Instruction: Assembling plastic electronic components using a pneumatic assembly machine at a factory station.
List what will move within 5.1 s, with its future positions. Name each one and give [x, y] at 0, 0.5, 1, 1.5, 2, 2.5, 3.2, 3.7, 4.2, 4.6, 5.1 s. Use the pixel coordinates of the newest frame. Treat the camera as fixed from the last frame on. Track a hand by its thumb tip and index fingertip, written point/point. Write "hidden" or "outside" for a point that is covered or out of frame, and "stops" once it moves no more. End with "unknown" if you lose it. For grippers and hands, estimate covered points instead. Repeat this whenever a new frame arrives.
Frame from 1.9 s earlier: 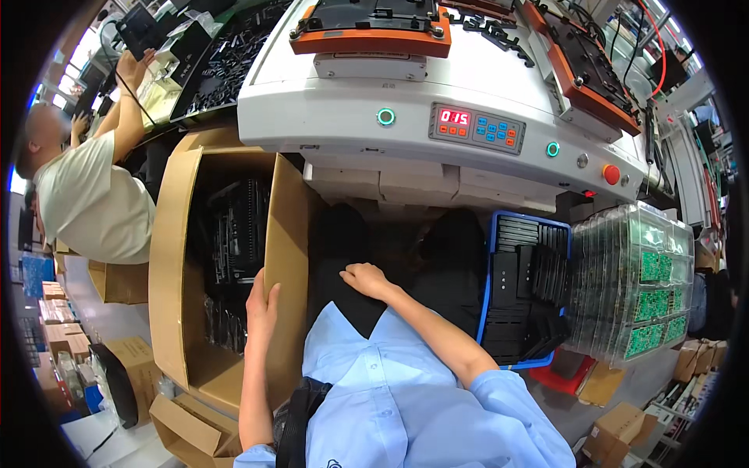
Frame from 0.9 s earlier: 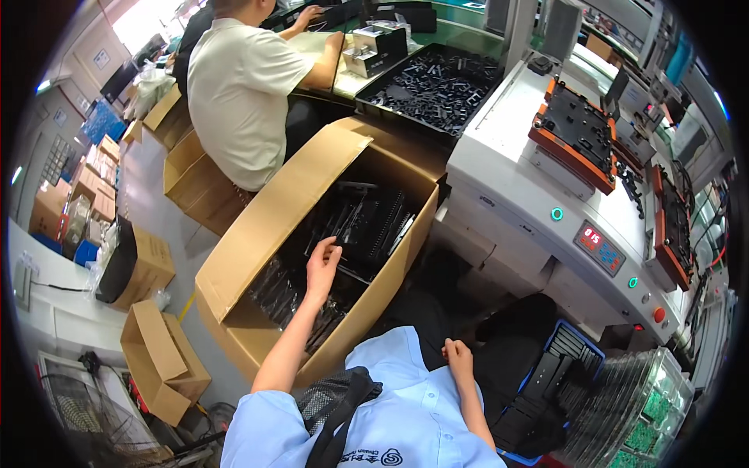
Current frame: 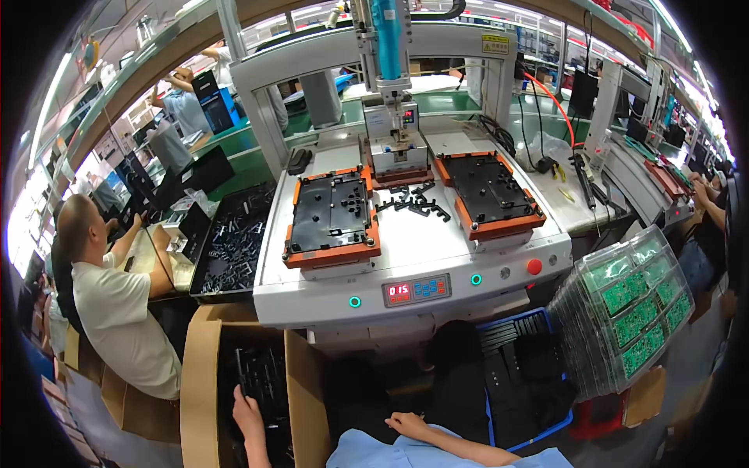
black plastic housing panel: [263, 384] [221, 356] [391, 392] [398, 383] [400, 385] [408, 396] [401, 396] [406, 398] [414, 401] [411, 403] [403, 399]
left hand: [247, 398]/[238, 385] [220, 388]/[209, 379] [357, 395]/[366, 385] [372, 401]/[378, 387] [369, 399]/[374, 387] [387, 412]/[392, 399] [386, 409]/[392, 398] [385, 418]/[392, 404] [394, 420]/[400, 406] [391, 421]/[397, 406] [385, 415]/[390, 402]
right hand: [385, 419]/[390, 424] [532, 234]/[531, 227] [522, 211]/[524, 199] [426, 363]/[427, 329] [539, 194]/[534, 191] [501, 150]/[510, 156] [460, 137]/[466, 136] [449, 158]/[454, 159] [450, 158]/[453, 156] [451, 157]/[454, 155] [442, 156]/[450, 151]

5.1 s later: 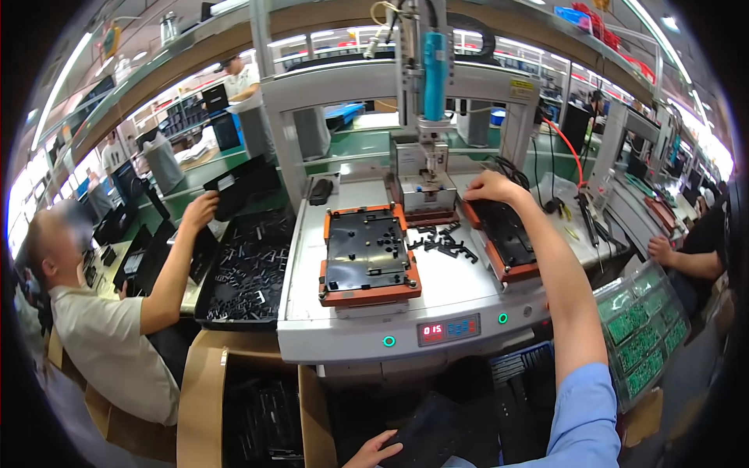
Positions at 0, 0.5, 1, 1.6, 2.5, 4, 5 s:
black plastic housing panel: [504, 230] [504, 230] [504, 230] [501, 225] [527, 224] hidden hidden
black plastic housing panel: [426, 433] [428, 434] [430, 436] [449, 427] [454, 430] [447, 429] [364, 415]
left hand: [403, 448]/[406, 435] [403, 448]/[406, 435] [405, 448]/[408, 435] [417, 447]/[417, 430] [419, 452]/[422, 438] [409, 440]/[414, 430] [352, 439]/[355, 415]
right hand: [465, 196]/[472, 192] [462, 199]/[475, 196] [464, 205]/[470, 198] [522, 218]/[532, 222] [546, 216]/[544, 205] [585, 294]/[578, 289] [443, 344]/[440, 320]

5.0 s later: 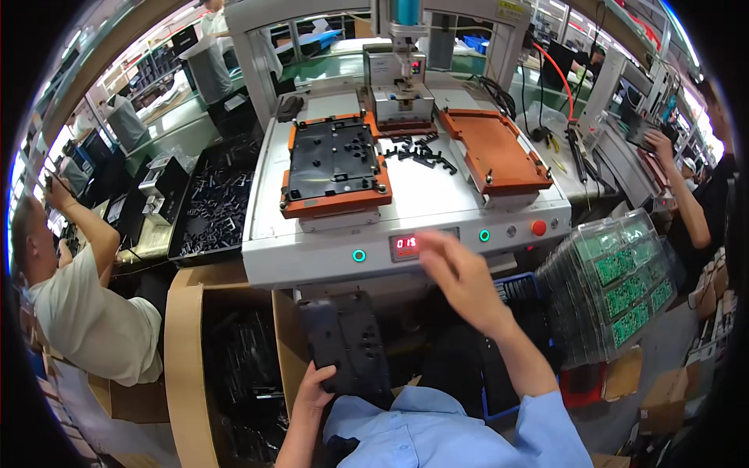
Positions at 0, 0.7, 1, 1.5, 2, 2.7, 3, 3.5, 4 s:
black plastic housing panel: [334, 158] [334, 158] [346, 161] [340, 132] [559, 92] hidden hidden hidden hidden
black plastic housing panel: [346, 344] [318, 342] [324, 343] [309, 338] [337, 335] [360, 341] [351, 345] [357, 349] [358, 344]
left hand: [334, 370]/[337, 344] [303, 355]/[317, 341] [307, 353]/[322, 342] [297, 342]/[307, 332] [318, 363]/[327, 354] [349, 367]/[352, 346] [340, 367]/[346, 339] [347, 358]/[344, 343] [353, 346]/[348, 338]
right hand: [427, 261]/[423, 235] [382, 117]/[397, 120] [382, 114]/[394, 116] [368, 139]/[391, 135] [573, 110]/[568, 111] [584, 160]/[580, 155] [503, 314]/[492, 303] [518, 348]/[518, 343] [482, 351]/[499, 330]

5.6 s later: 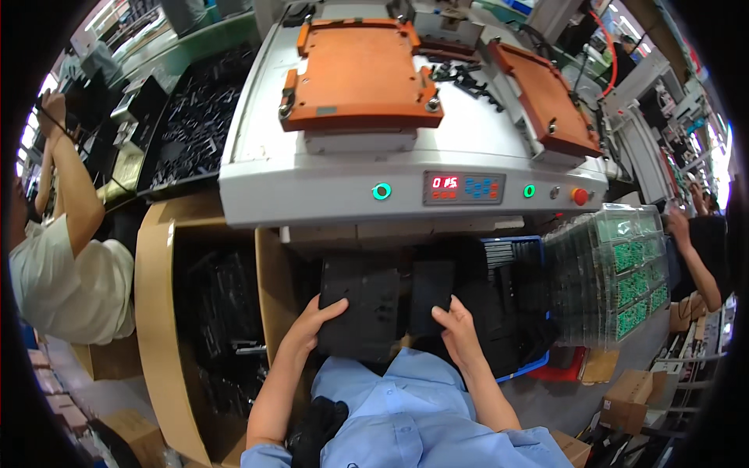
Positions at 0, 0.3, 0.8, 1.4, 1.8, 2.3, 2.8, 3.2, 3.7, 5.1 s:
black plastic housing panel: [359, 305] [337, 316] [312, 301] [312, 301] [319, 305] [331, 304] [337, 315] [345, 317] [344, 317] [373, 320]
small black plastic cover: [431, 297] [473, 294] [505, 187] [478, 154] [512, 228] [431, 343] [379, 339] [375, 336] [391, 336] [427, 327]
small black plastic clip: hidden hidden hidden [461, 115] [486, 150] [389, 304] [337, 312] [336, 312] [336, 308] hidden
left hand: [349, 301]/[351, 291] [328, 290]/[346, 285] [322, 293]/[360, 294] [328, 295]/[367, 300] [334, 297]/[376, 307] [346, 301]/[385, 319] [334, 297]/[363, 324] [341, 300]/[367, 331] [340, 298]/[367, 330] [364, 324]/[365, 334]
right hand: [437, 310]/[431, 293] [484, 286]/[477, 264] [518, 131]/[483, 132] [467, 110]/[478, 108] [498, 166]/[499, 166] [408, 305]/[409, 296] [353, 313]/[354, 301] [348, 307]/[351, 294] [352, 307]/[349, 297] [392, 311]/[392, 291]

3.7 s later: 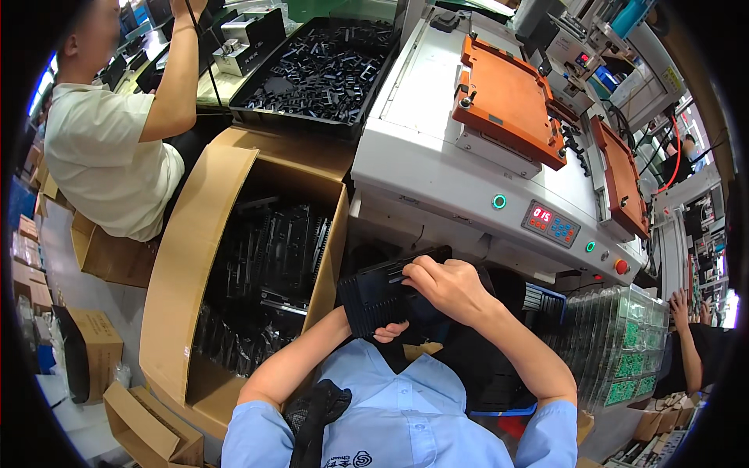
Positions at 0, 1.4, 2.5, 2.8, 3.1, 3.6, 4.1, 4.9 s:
black plastic housing panel: [392, 292] [406, 308] [407, 292] [409, 288] [409, 301] [404, 290] [412, 292] [399, 293]
small black plastic cover: [445, 318] [467, 324] [444, 329] [434, 339] [433, 355] [439, 298] [452, 293] [424, 297]
left hand: [394, 274]/[410, 312] [396, 310]/[393, 320] [403, 285]/[404, 278] [404, 280]/[408, 272] [403, 292]/[406, 283] [400, 279]/[403, 274] [402, 278]/[406, 274] [388, 264]/[395, 273]
right hand: [411, 284]/[415, 273] [440, 301]/[445, 284] [460, 313]/[433, 318] [460, 318]/[432, 328] [444, 334]/[437, 336] [449, 287]/[458, 274] [460, 281]/[469, 271] [438, 321]/[423, 311]

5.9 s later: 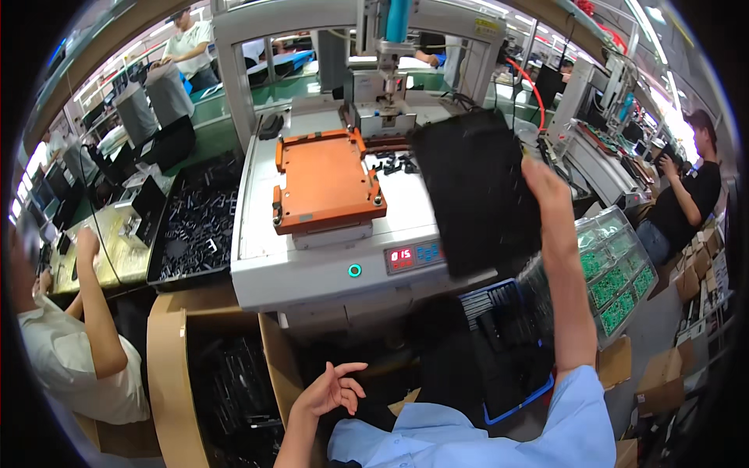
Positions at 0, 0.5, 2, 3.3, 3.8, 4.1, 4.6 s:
black plastic housing panel: [477, 193] [482, 155] [477, 166] [477, 166] hidden hidden hidden
left hand: [325, 360]/[364, 367] [318, 356]/[355, 361] [321, 357]/[349, 357] [352, 388]/[372, 384] [392, 387]/[389, 384] [394, 387]/[391, 383] [375, 388]/[371, 381]
right hand: [529, 165]/[515, 173] [500, 129]/[500, 140] [508, 160]/[512, 163] [482, 281]/[481, 262] outside outside unknown

